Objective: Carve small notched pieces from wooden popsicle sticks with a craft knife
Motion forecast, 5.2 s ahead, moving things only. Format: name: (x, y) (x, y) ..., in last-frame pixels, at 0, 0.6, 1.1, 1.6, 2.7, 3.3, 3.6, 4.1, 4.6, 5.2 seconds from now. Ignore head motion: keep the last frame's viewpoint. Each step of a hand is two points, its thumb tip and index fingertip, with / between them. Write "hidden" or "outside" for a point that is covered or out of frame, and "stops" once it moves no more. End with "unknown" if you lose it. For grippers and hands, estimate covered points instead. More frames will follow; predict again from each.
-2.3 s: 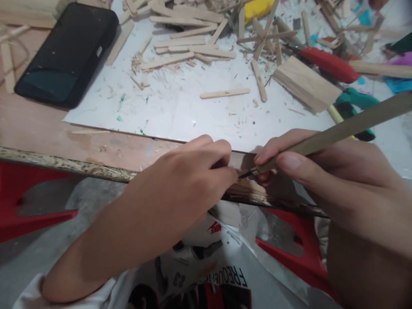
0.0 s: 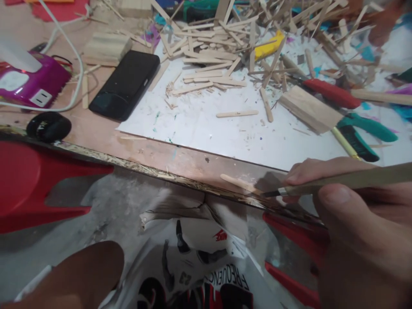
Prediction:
craft knife with long olive handle: (344, 181) (376, 177) (341, 181) (342, 187) (353, 219) (366, 236) (368, 234) (358, 231) (357, 232) (336, 223)
wooden popsicle stick: (238, 183) (238, 183) (242, 184) (239, 189) (258, 178) (257, 188) (252, 188) (248, 186) stops
notched wooden popsicle stick: (237, 113) (237, 113) (237, 113) (237, 113) (237, 113) (237, 113) (237, 113) (237, 113) (237, 113) (246, 125)
right hand: (260, 193)/(266, 175) (313, 176)/(313, 172) (293, 178)/(285, 182) (289, 184)/(292, 180) (304, 199)/(302, 190) (310, 209)/(304, 202) (314, 208)/(298, 203) (306, 210)/(293, 200) (305, 210)/(293, 201) (297, 206)/(292, 197)

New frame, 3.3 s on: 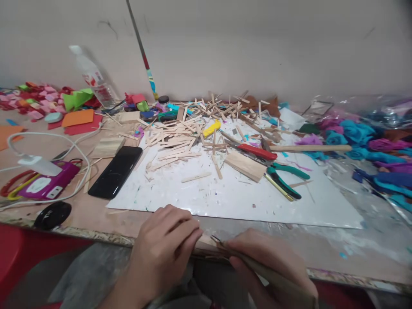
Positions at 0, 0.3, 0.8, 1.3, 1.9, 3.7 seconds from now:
craft knife with long olive handle: (264, 271) (261, 269) (257, 268) (258, 269) (251, 264) hidden
notched wooden popsicle stick: (196, 177) (196, 177) (196, 177) (196, 177) (201, 184) (195, 186)
left hand: (194, 228)/(201, 231) (194, 228)/(201, 234) (196, 230)/(203, 235) (193, 224)/(197, 227) (185, 183)/(187, 189) (193, 235)/(197, 249)

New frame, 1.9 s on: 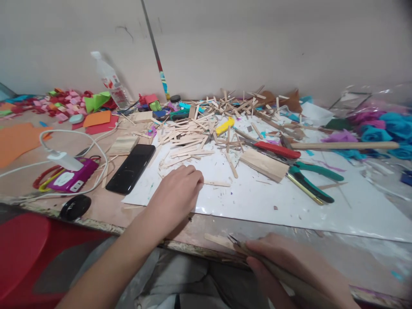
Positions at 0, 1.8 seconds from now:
left hand: (199, 182)/(200, 188) (209, 236)/(213, 251)

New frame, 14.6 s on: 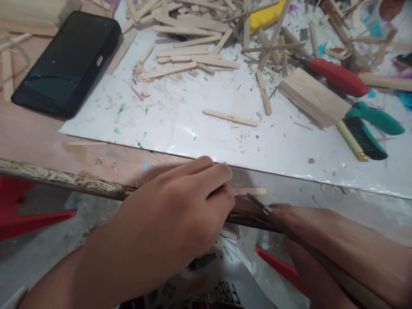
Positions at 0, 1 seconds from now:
right hand: (291, 248)/(277, 224) (286, 233)/(273, 222)

